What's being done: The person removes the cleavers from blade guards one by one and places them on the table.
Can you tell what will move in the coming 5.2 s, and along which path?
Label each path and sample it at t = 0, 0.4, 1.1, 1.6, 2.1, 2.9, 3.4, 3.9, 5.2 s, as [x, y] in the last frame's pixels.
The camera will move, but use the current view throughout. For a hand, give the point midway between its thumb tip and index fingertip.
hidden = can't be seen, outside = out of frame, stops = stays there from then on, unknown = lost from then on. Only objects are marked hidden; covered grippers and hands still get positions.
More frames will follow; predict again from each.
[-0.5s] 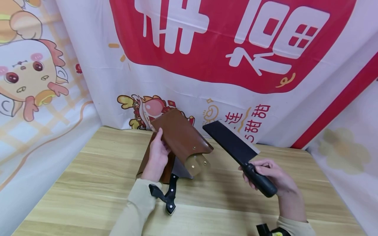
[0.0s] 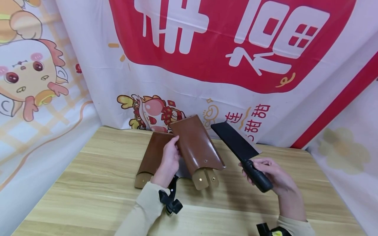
black cleaver: [241, 151] [243, 150] [242, 153] [241, 155] [240, 158] [242, 162] [238, 166] [234, 168] [233, 169]
brown leather blade guard: [197, 146] [205, 155] [208, 162] [209, 166] stops
left hand: [178, 136] [190, 144] [196, 148] [196, 150] [197, 152] [198, 154] [198, 155] stops
right hand: [243, 165] [243, 164] [241, 165] [239, 167] [238, 168] [239, 174] [235, 180] [230, 186] [231, 188]

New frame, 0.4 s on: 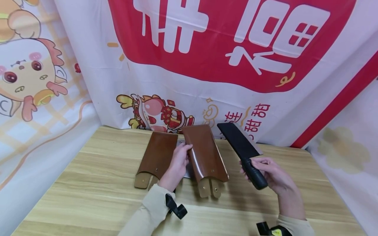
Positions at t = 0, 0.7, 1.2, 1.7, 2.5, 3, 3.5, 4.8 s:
black cleaver: [243, 150] [242, 152] [241, 155] [240, 157] [241, 162] [238, 165] [234, 167] [233, 169]
brown leather blade guard: [204, 155] [207, 161] [209, 166] stops
left hand: [189, 143] [196, 148] [196, 149] [197, 151] [198, 154] [198, 155] stops
right hand: [243, 164] [240, 165] [239, 166] [238, 168] [239, 174] [235, 180] [230, 186] [231, 187]

